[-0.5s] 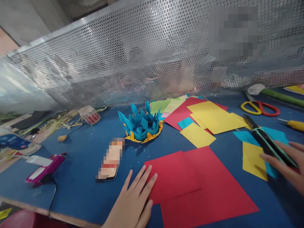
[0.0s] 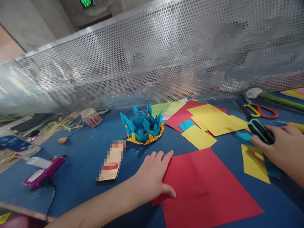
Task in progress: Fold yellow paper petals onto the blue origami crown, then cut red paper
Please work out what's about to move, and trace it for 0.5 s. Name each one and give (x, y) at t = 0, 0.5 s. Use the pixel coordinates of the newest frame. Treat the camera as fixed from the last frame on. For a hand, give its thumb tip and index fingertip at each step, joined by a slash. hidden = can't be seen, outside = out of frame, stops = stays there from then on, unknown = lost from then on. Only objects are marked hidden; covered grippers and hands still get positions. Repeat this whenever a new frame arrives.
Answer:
black and teal scissors: (235, 142) (212, 146)
small folded red paper: (180, 178) (176, 169)
left hand: (176, 197)/(172, 152) (174, 187)/(167, 159)

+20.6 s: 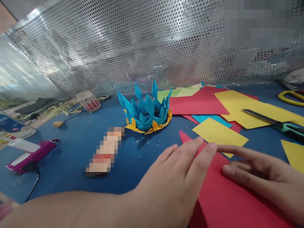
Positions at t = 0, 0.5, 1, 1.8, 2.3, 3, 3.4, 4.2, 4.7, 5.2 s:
small folded red paper: (216, 190) (210, 198) (206, 182) (202, 182) (200, 184) (201, 182) stops
left hand: (199, 180)/(213, 146) (210, 222)/(213, 170) (214, 191)/(207, 181) (209, 202)/(205, 165) (206, 199)/(190, 146) (206, 197)/(198, 164) (202, 193)/(202, 184) (196, 194)/(219, 191) (192, 196)/(226, 194) (190, 213)/(222, 196)

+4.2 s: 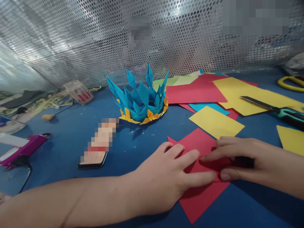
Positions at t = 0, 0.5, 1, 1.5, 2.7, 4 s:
left hand: (190, 180)/(213, 175) (186, 182)/(219, 178) (184, 197)/(215, 180) (174, 180)/(196, 186) (166, 181)/(184, 186) (175, 175)/(186, 177)
right hand: (211, 171)/(200, 166) (213, 173)/(202, 166) (215, 173)/(201, 166) (214, 171)/(201, 165) (208, 176)/(198, 158) (237, 142)/(223, 140)

